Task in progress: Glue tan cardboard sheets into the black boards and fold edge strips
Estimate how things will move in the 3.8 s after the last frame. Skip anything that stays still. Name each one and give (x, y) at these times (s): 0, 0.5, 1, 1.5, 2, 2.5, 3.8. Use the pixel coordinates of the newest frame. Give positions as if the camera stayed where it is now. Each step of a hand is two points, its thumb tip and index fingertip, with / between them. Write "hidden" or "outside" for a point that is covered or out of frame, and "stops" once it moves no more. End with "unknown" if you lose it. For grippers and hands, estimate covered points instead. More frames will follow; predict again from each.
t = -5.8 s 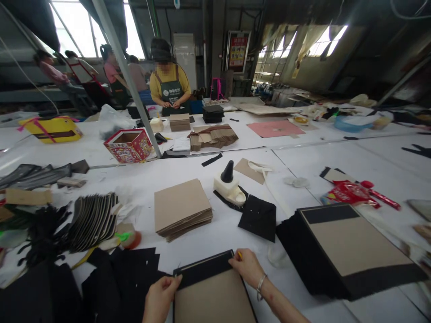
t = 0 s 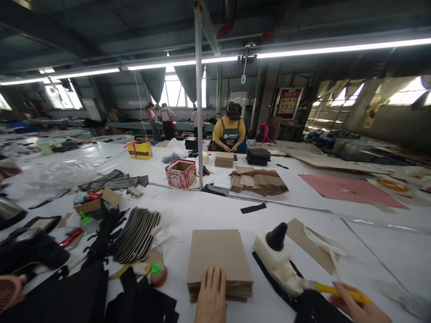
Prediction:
yellow-handled glue brush: (287, 279) (237, 251) (202, 241) (237, 225) (248, 268) (323, 305) (358, 311)
tan cardboard sheet: (218, 255) (218, 255) (218, 255) (218, 255) (218, 255) (218, 254) (217, 234)
left hand: (230, 299)/(225, 270) (230, 295)/(225, 275) (224, 284)/(225, 275) unknown

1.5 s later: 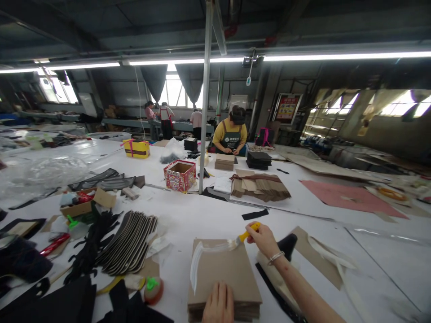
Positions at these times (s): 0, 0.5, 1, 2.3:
yellow-handled glue brush: (244, 236) (261, 291) outside outside
tan cardboard sheet: (222, 270) (222, 270) (223, 269) (223, 248)
right hand: (245, 226)/(245, 230) (263, 299)/(258, 307) outside outside

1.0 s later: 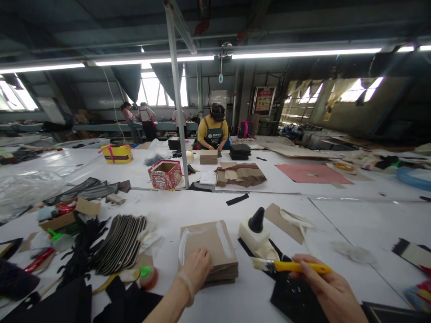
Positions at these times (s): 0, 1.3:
yellow-handled glue brush: (290, 266) (312, 265)
tan cardboard sheet: (206, 245) (203, 227)
left hand: (211, 268)/(210, 263) (200, 239)/(205, 240)
right hand: (301, 264)/(294, 257) (315, 251)/(312, 255)

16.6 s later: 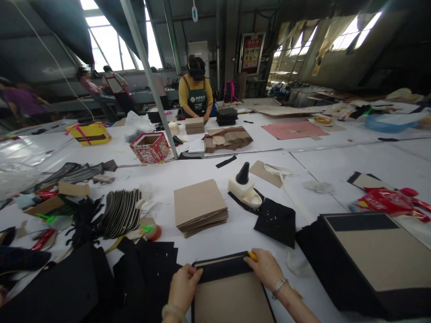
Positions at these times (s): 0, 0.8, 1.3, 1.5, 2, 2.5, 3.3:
right hand: (248, 256)/(252, 264) (251, 261)/(255, 266) (250, 258)/(251, 257) (250, 260)/(249, 256) (249, 257)/(251, 260) (251, 258)/(248, 252) (253, 260)/(247, 248)

